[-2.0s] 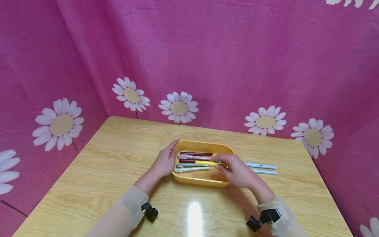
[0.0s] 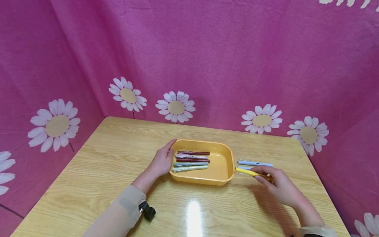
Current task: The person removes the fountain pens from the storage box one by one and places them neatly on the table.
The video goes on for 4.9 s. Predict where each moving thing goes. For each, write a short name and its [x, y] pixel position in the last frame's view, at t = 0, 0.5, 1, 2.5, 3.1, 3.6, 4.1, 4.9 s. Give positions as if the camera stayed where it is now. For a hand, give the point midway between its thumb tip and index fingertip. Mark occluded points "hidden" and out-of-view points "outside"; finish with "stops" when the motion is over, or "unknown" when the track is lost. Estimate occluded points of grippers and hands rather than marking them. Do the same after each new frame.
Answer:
right hand: [252, 172] [257, 174] [255, 174] [255, 173] [254, 173] [254, 174] [248, 164] [227, 155]

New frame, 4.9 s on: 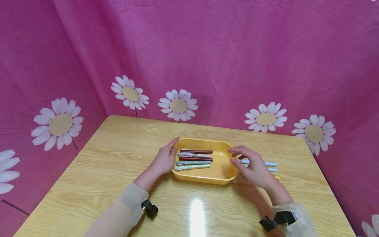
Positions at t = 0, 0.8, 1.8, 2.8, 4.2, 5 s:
dark red fountain pen: [196, 151] [196, 151] [196, 151] [196, 152] [198, 151] [206, 151]
right hand: [230, 155] [215, 153] [204, 150] [200, 153] [199, 150] [209, 150]

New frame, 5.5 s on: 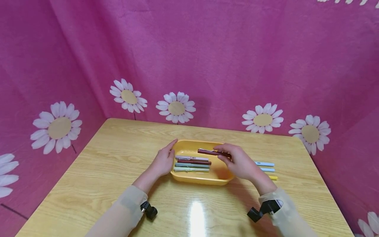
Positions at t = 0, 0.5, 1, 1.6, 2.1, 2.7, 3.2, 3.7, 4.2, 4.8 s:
dark red fountain pen: [214, 153] [229, 156] [239, 160] [250, 167] [258, 173] [258, 183] [259, 184] [258, 184] [262, 185] [262, 185]
right hand: [217, 153] [231, 156] [240, 159] [249, 165] [258, 171] [258, 180] [258, 181] [256, 179] [244, 168] [224, 160]

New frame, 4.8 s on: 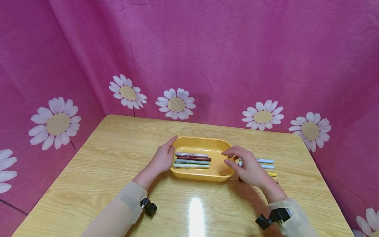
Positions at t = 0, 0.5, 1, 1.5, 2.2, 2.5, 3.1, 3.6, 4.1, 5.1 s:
right hand: [224, 157] [210, 152] [200, 149] [195, 151] [197, 152] [197, 153] [198, 153] [198, 153] [199, 151] [197, 149]

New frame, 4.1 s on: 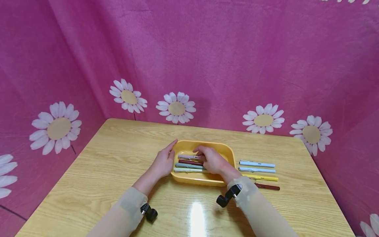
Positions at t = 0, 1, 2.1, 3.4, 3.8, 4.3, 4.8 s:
pale lilac fountain pen: [194, 157] [195, 152] [213, 157] [260, 179] [263, 192] [265, 197] [268, 197]
right hand: [199, 155] [197, 152] [216, 157] [256, 177] [257, 187] [258, 191] [260, 191]

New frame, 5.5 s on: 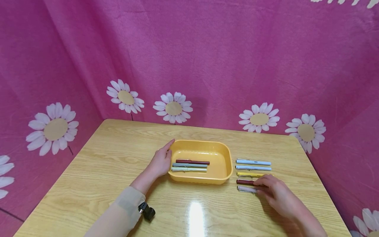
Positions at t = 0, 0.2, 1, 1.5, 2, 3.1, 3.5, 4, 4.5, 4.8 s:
right hand: [254, 186] [251, 181] [227, 169] [213, 166] [203, 161] [195, 157] [194, 159] [195, 160] [196, 155] [195, 156]

